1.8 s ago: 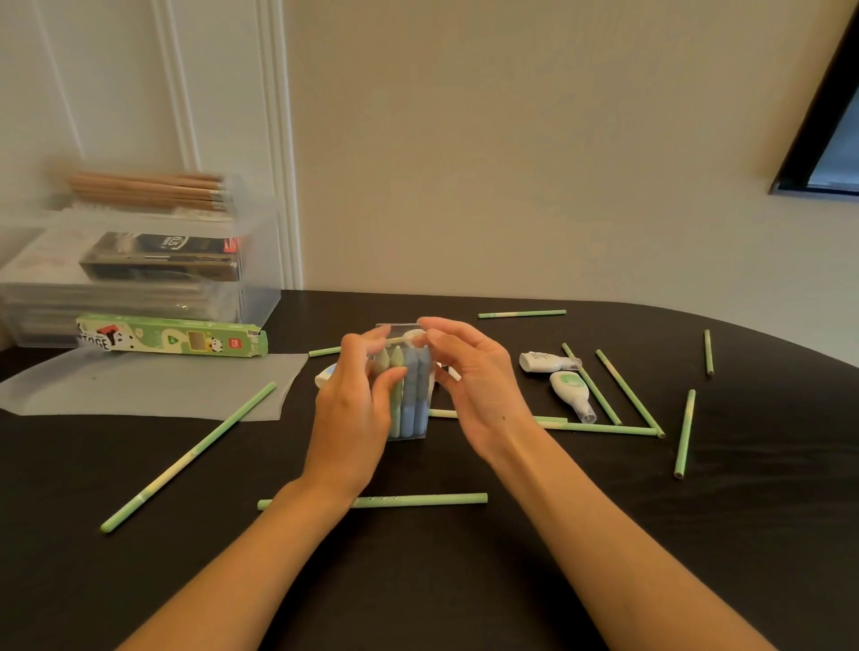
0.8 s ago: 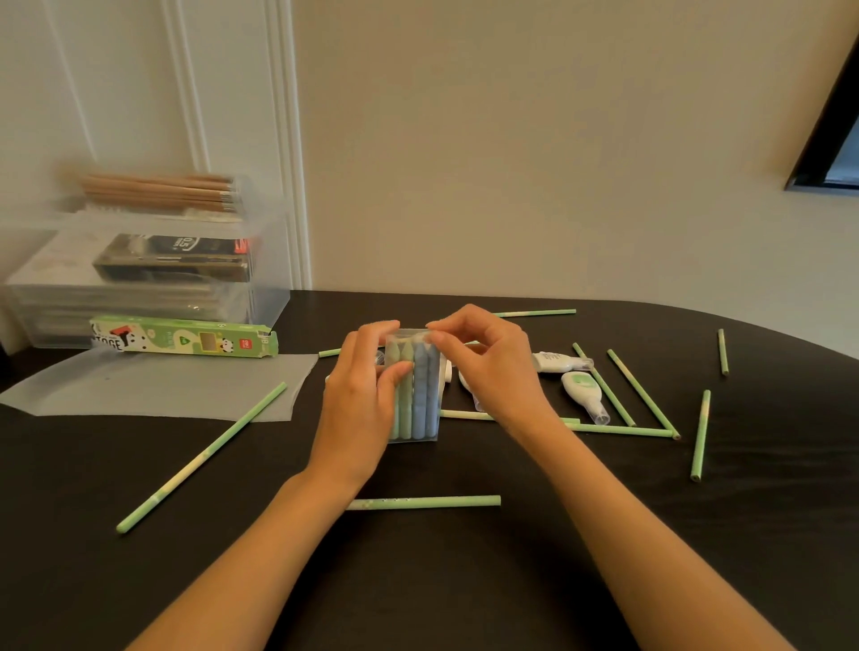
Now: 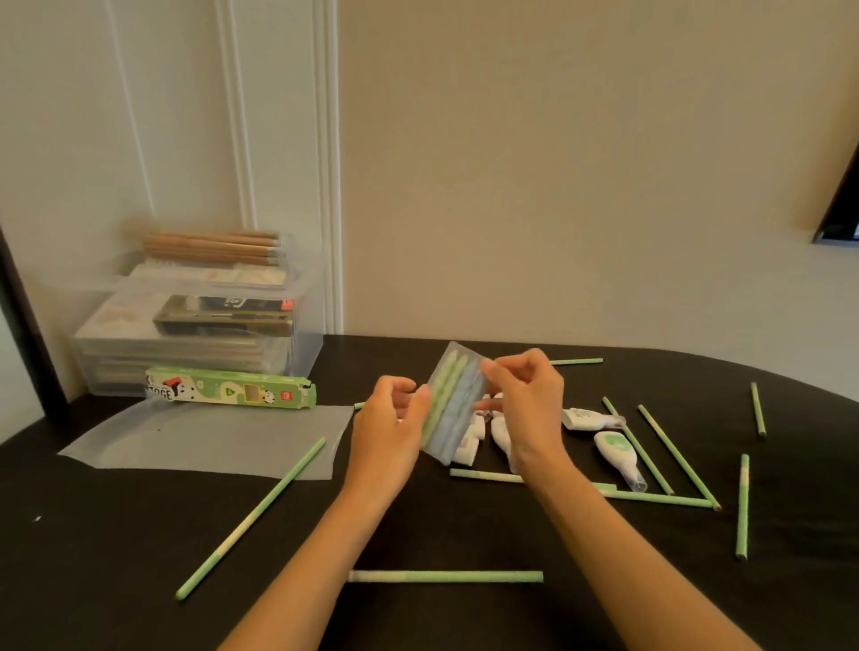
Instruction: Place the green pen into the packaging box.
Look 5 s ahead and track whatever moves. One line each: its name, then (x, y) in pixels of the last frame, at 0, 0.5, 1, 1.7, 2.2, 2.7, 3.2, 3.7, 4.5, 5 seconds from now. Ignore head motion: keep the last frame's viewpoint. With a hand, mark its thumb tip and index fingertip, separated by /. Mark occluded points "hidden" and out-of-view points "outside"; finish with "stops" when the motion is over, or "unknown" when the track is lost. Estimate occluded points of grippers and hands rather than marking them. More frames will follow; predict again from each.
clear case of pastel pens: (451, 401) (364, 250) (226, 236) (150, 306) (162, 325) (116, 314) stops
green cardboard packaging box: (230, 388) (230, 388) (230, 388) (230, 388) (230, 388) (230, 388) (219, 385) (268, 378) (356, 437) (359, 425)
left hand: (425, 381)/(418, 376) (326, 234)/(336, 240) (190, 213)/(196, 223) (111, 256)/(117, 269) (133, 283)/(143, 301) (289, 275)/(300, 277) (282, 393)/(308, 360) (336, 401)/(349, 377) (464, 416)/(481, 398) (468, 440)/(488, 398)
right hand: (484, 360)/(493, 365) (402, 242)/(396, 226) (240, 229)/(241, 220) (173, 293)/(169, 292) (202, 272)/(183, 277) (356, 261)/(367, 245) (386, 352)/(396, 333) (379, 376)/(365, 386) (455, 432)/(435, 430) (464, 429)/(448, 427)

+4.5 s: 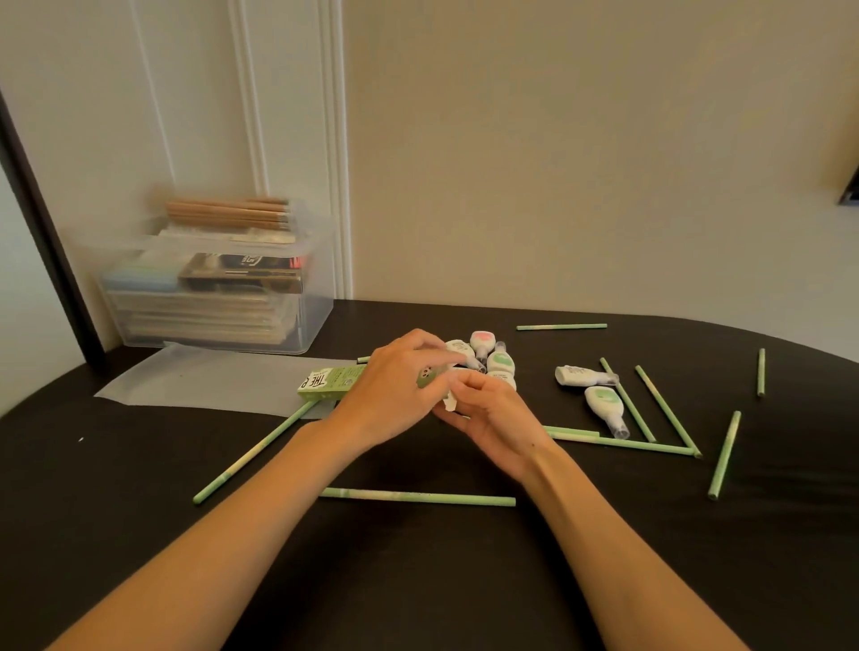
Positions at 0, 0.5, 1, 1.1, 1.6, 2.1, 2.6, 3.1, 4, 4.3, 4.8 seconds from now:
green cardboard packaging box: (352, 380) (354, 369) (380, 364) (366, 358) (190, 385) (192, 396) (297, 367) (338, 382) (301, 402) (290, 404) (344, 407)
green pen: (255, 451) (255, 451) (255, 451) (255, 451) (255, 451) (304, 451) (512, 347) (497, 352) hidden hidden hidden
green pen: (416, 497) (416, 497) (416, 497) (416, 497) (416, 497) (416, 497) (416, 497) (416, 497) (417, 496) (467, 451) (506, 382)
left hand: (452, 363)/(469, 348) (455, 385)/(477, 348) (453, 397)/(463, 342) (452, 394)/(458, 339) (299, 348)/(278, 307) (298, 351)/(274, 319) (399, 355)/(384, 316) (444, 384)/(434, 338) (406, 380)/(389, 342) (396, 378)/(373, 340) (451, 413)/(441, 360)
right hand: (445, 379)/(425, 377) (453, 376)/(437, 374) (451, 378)/(431, 373) (450, 375)/(430, 370) (325, 406)/(300, 391) (345, 411)/(335, 403) (490, 336)/(462, 350) (442, 359)/(426, 365) (424, 498)/(425, 484) (477, 468)/(470, 464) (498, 371)/(488, 375)

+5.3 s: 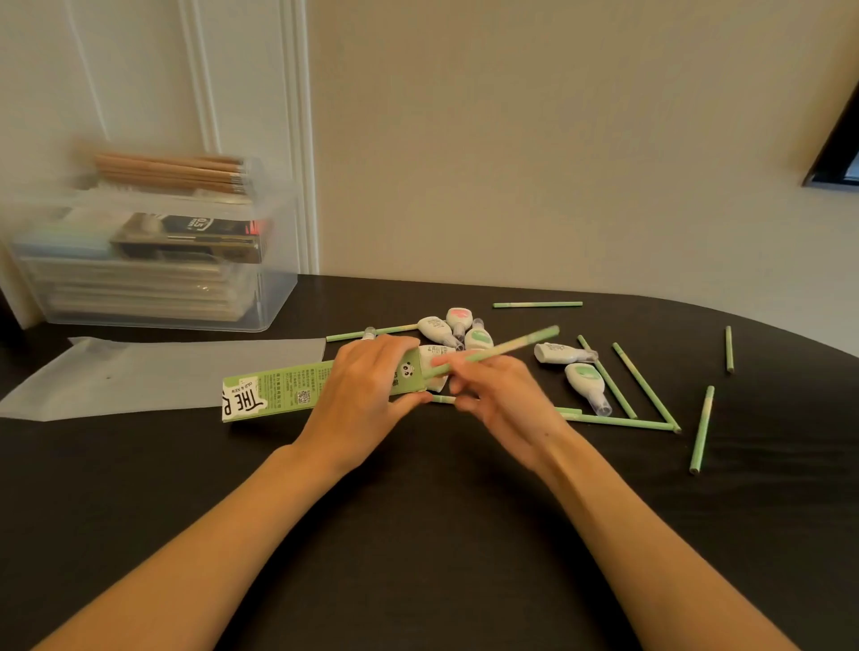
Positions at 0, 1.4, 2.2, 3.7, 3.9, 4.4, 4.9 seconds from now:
green cardboard packaging box: (317, 385) (286, 390) (311, 392) (351, 408) (351, 410) (343, 407) (444, 406)
green pen: (443, 399) (481, 394) (461, 358) hidden hidden hidden hidden
green pen: (604, 420) (604, 420) (604, 420) (532, 380) (535, 369) hidden hidden
left hand: (424, 409)/(415, 354) (406, 381)/(388, 329) (420, 419)/(409, 361) (457, 440)/(450, 380) (464, 432)/(453, 375) (461, 410)/(444, 352) (581, 388)/(563, 321)
right hand: (447, 356)/(429, 360) (473, 394)/(471, 388) (460, 347)/(448, 344) (593, 343)/(604, 325) (598, 348)/(609, 336) (490, 366)/(458, 387) (713, 393)/(716, 409)

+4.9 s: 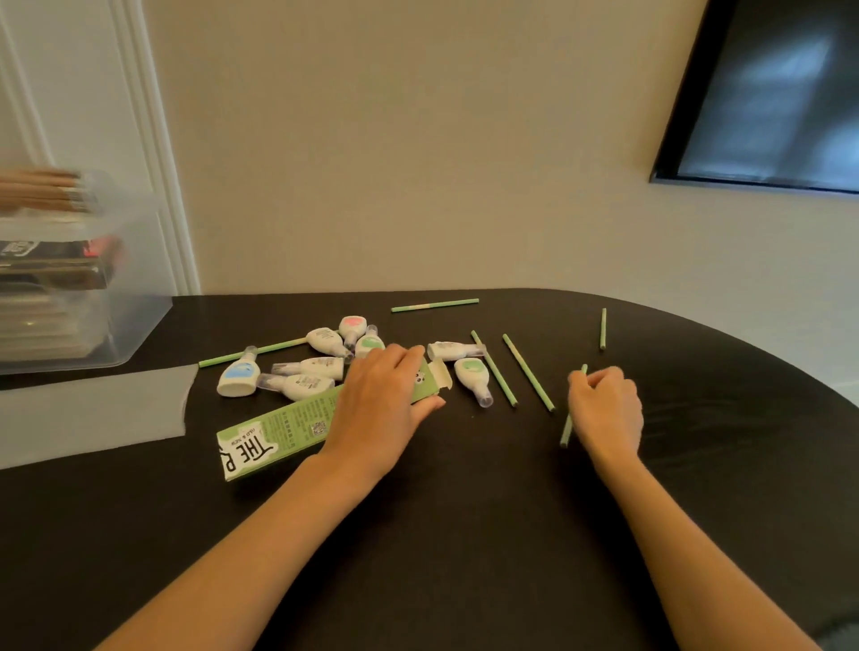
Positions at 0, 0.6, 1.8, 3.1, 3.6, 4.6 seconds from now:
green cardboard packaging box: (319, 420) (328, 417) (251, 425) (236, 439) (236, 437) (254, 432)
green pen: (573, 407) (573, 430) (421, 335) hidden hidden hidden
green pen: (529, 372) (531, 371) (409, 344) hidden hidden hidden
green pen: (494, 368) (494, 368) (494, 368) (494, 368) (490, 362) (446, 347)
left hand: (453, 382)/(434, 319) (431, 418)/(415, 365) (391, 391)/(377, 334) (372, 384)/(349, 331) (376, 388)/(352, 334) (380, 425)/(361, 367)
right hand: (579, 371)/(584, 385) (528, 379)/(545, 382) (375, 352)/(369, 360) (383, 357)/(342, 379) (498, 374)/(506, 378) (404, 361)/(401, 354)

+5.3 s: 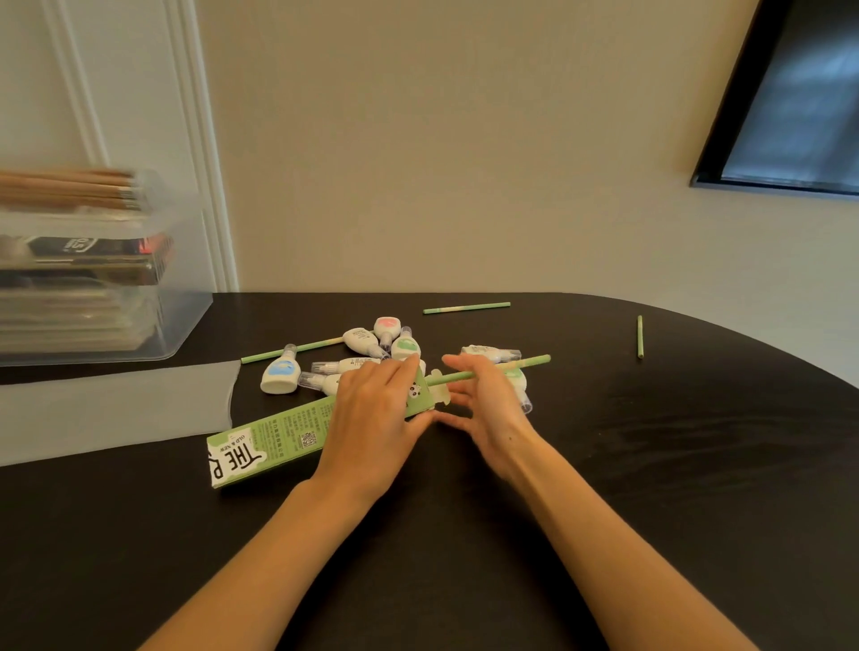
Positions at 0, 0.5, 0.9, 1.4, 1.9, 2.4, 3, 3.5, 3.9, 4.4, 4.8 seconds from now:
green cardboard packaging box: (311, 427) (301, 429) (287, 429) (214, 416) (168, 419) (189, 402) (323, 317) (375, 298) (453, 301) (451, 316) (334, 332)
green pen: (486, 370) (423, 375) hidden hidden hidden hidden hidden hidden hidden hidden hidden
green pen: (294, 349) (294, 349) (294, 349) (294, 349) (294, 349) (384, 325) (465, 303) (478, 292) (628, 303) (637, 334) (468, 284)
green pen: (467, 307) (467, 307) (467, 307) (467, 307) (467, 307) (467, 307) (467, 307) (490, 304) (619, 307) (626, 341) (515, 330)
green pen: (640, 337) (640, 337) (640, 337) (640, 337) (640, 337) (640, 337) (640, 337) (640, 337) (628, 335) (612, 333) (494, 317)
left hand: (433, 439)/(415, 377) (433, 395)/(411, 340) (421, 381)/(400, 325) (332, 333)/(308, 295) (280, 347)/(256, 306) (299, 377)/(269, 330) (408, 274)/(392, 250) (457, 270)/(445, 240) (542, 274)/(535, 244) (546, 288)/(537, 254) (452, 282)/(434, 238)
right hand: (453, 358)/(431, 361) (447, 356)/(412, 363) (431, 349)/(387, 369) (405, 342)/(386, 347) (329, 342)/(319, 326) (318, 326)/(316, 328) (466, 314)/(462, 291) (474, 306)/(465, 289) (609, 311)/(615, 298) (605, 341)/(614, 345) (490, 318)/(490, 319)

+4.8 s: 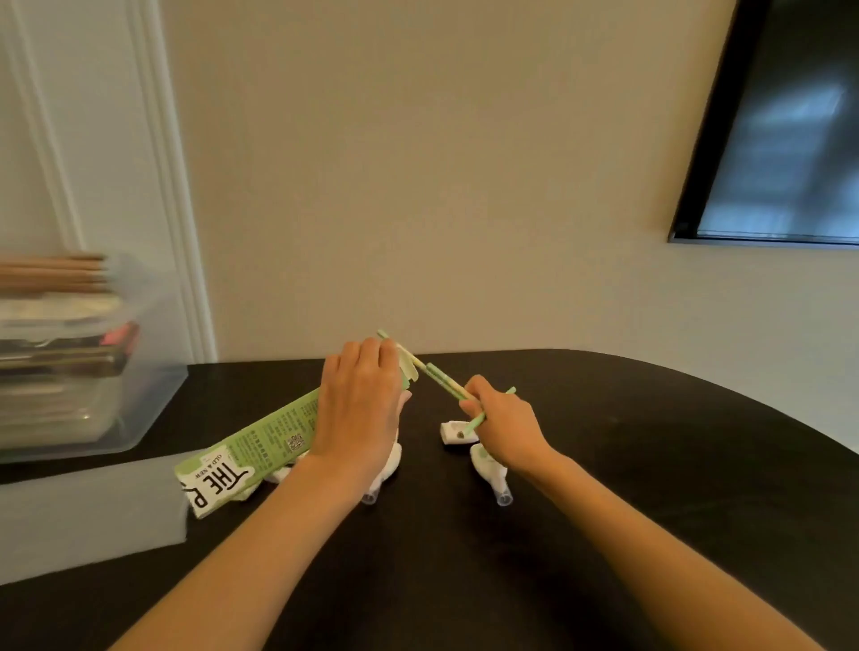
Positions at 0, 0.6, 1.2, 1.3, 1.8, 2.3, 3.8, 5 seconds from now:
green cardboard packaging box: (289, 434) (91, 552) (157, 525) (157, 528) (150, 541) (174, 542) stops
green pen: (432, 373) (135, 512) (179, 511) (164, 522) (160, 553) outside hidden outside
green pen: (489, 411) (430, 445) (403, 480) (398, 482) (401, 488) (425, 435) (443, 441) (409, 449)
green pen: (467, 396) (401, 435) (373, 472) (369, 473) (367, 472) (399, 514) (405, 430) (343, 461)
left hand: (415, 372)/(396, 326) (263, 461)/(229, 393) (306, 486)/(288, 424) (308, 490)/(289, 422) (315, 473)/(284, 388) (335, 503)/(321, 431) (327, 503)/(318, 429) (336, 493)/(317, 423)
right hand: (462, 397)/(463, 397) (392, 438)/(385, 463) (361, 489)/(360, 499) (358, 490)/(349, 495) (347, 482)/(359, 500) (372, 419)/(375, 459) (399, 402)/(395, 411) (368, 427)/(354, 425)

